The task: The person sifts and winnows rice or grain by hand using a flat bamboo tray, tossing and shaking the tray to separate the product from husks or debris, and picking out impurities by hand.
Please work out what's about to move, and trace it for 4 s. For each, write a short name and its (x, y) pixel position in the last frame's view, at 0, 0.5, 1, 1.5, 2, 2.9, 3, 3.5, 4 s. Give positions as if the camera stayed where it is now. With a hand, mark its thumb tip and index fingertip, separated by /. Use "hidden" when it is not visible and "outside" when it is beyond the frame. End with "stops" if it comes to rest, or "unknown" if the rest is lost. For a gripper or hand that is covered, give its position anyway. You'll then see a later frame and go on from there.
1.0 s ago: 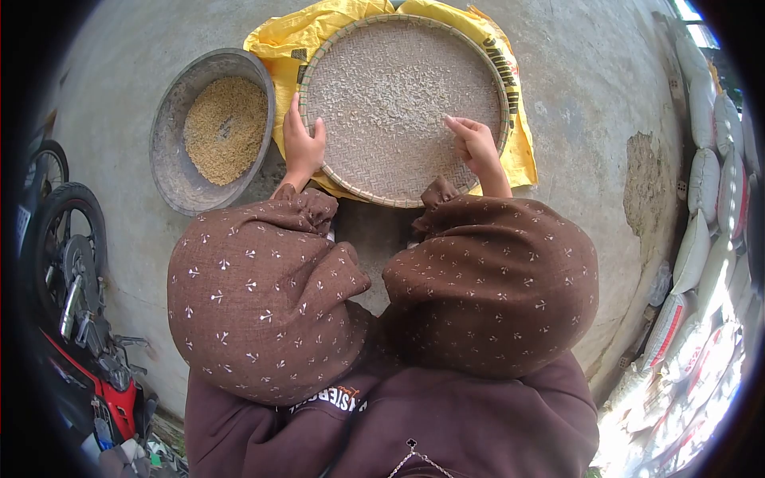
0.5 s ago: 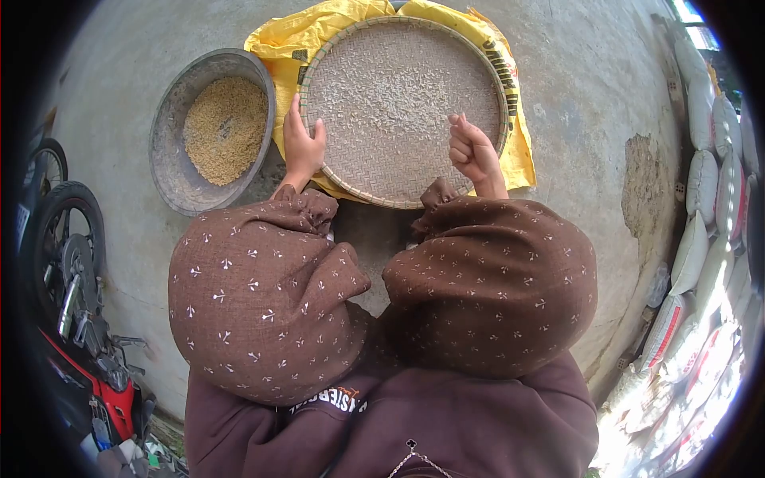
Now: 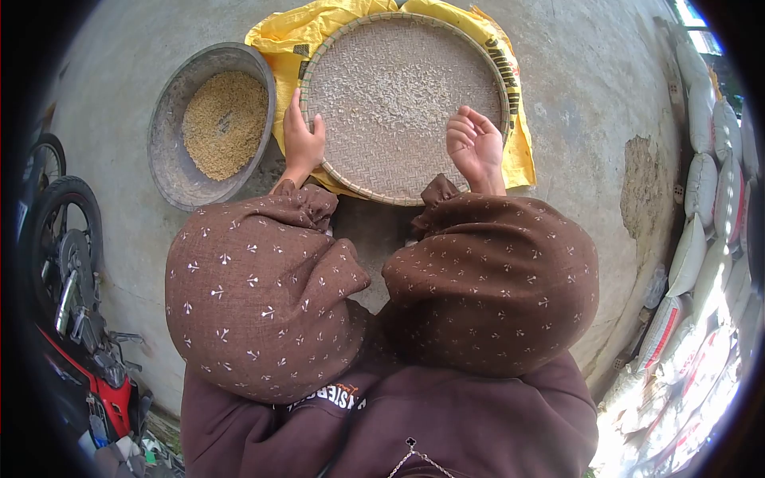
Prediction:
small rice husk grain: hidden hidden hidden hidden (475, 134) (490, 131) (497, 119) hidden hidden
right hand: (474, 112)/(471, 113) (418, 68)/(392, 68) (378, 74)/(353, 78) (482, 110)/(473, 108) (475, 136)/(479, 131) (487, 135)/(488, 134) (493, 126)/(493, 123) (444, 109)/(437, 115) (403, 107)/(412, 102)

